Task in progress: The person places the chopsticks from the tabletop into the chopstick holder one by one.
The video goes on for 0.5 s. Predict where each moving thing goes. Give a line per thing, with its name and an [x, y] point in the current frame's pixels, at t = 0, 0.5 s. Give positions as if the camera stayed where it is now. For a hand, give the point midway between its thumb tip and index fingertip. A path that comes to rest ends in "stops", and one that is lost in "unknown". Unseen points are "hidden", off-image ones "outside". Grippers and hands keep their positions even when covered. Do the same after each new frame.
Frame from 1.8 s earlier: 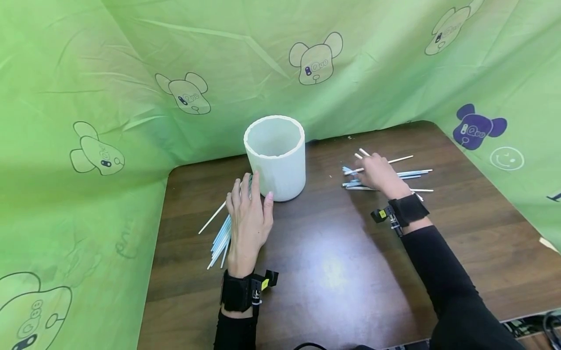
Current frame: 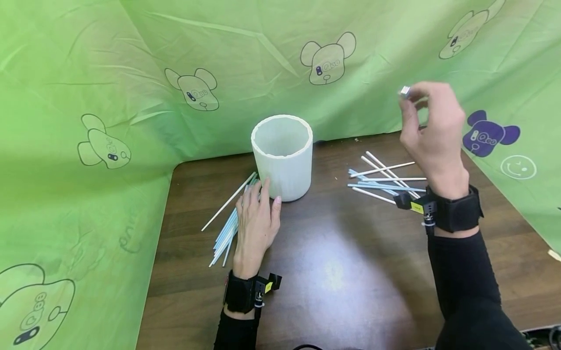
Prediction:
light blue chopstick: [407, 99] [341, 77]
left hand: [273, 189] [281, 215]
right hand: [411, 90] [358, 55]

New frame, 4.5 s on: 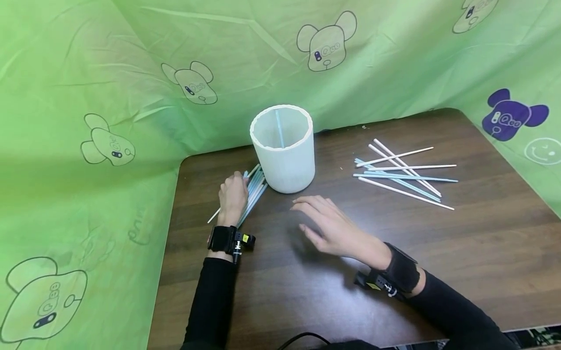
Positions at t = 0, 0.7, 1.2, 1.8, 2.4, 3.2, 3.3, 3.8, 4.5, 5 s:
light blue chopstick: [235, 201] [215, 180] [204, 136] [228, 86] [255, 90] [262, 90] [263, 98] [269, 117] [277, 129] [278, 129]
left hand: [242, 180] [220, 143] [197, 88] [219, 23] [252, 41] [261, 46] [262, 54] [264, 82] [268, 101] [273, 105]
right hand: [296, 220] [303, 221] [305, 222] [307, 225] [308, 226] [310, 225] [310, 225] [313, 224] stops

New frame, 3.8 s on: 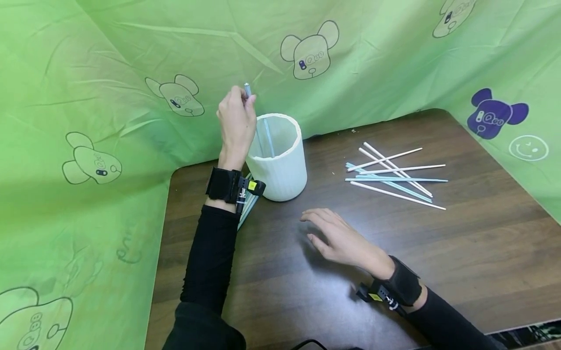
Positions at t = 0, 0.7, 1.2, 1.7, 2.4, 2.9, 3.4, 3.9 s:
light blue chopstick: [255, 126] [265, 138] stops
left hand: [250, 91] [256, 110] [260, 113] [254, 112] [257, 152] [272, 198] [282, 213] [284, 217]
right hand: [305, 231] [306, 231] [308, 231] [309, 229] [336, 186] [369, 166] [377, 170] [372, 169]

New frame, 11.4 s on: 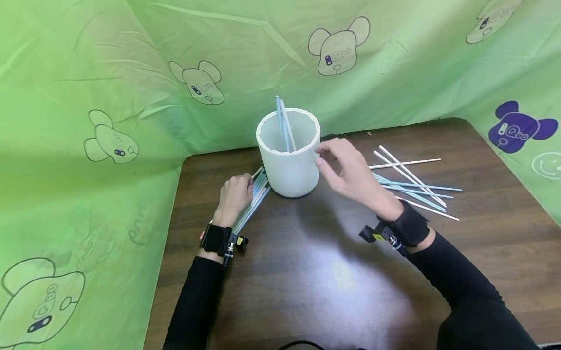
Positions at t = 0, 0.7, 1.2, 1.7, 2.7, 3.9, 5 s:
white chopstick: [236, 195] [236, 194] [233, 195] [226, 191] [198, 95] [270, 110] [281, 131]
left hand: [248, 186] [252, 176] [249, 177] [240, 172] [194, 53] [266, 79] [275, 111]
right hand: [319, 155] [307, 209] [310, 216] [315, 216] [317, 216] [320, 216] [322, 216]

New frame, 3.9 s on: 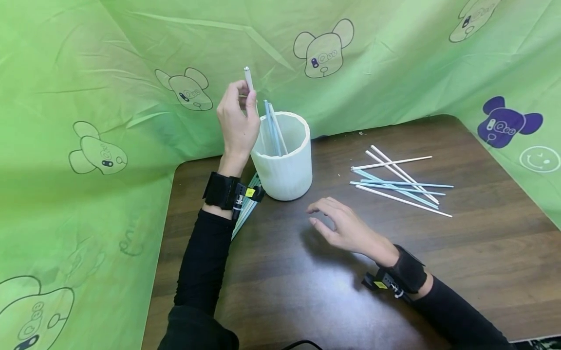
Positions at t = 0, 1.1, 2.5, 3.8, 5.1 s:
white chopstick: [257, 115] [270, 134] [265, 135] stops
light blue chopstick: [402, 184] [402, 184] [402, 184] [401, 183] [354, 93]
left hand: [251, 84] [263, 115] [293, 190] [315, 227] [301, 227]
right hand: [311, 219] [313, 218] [373, 165] [382, 173] [364, 64]

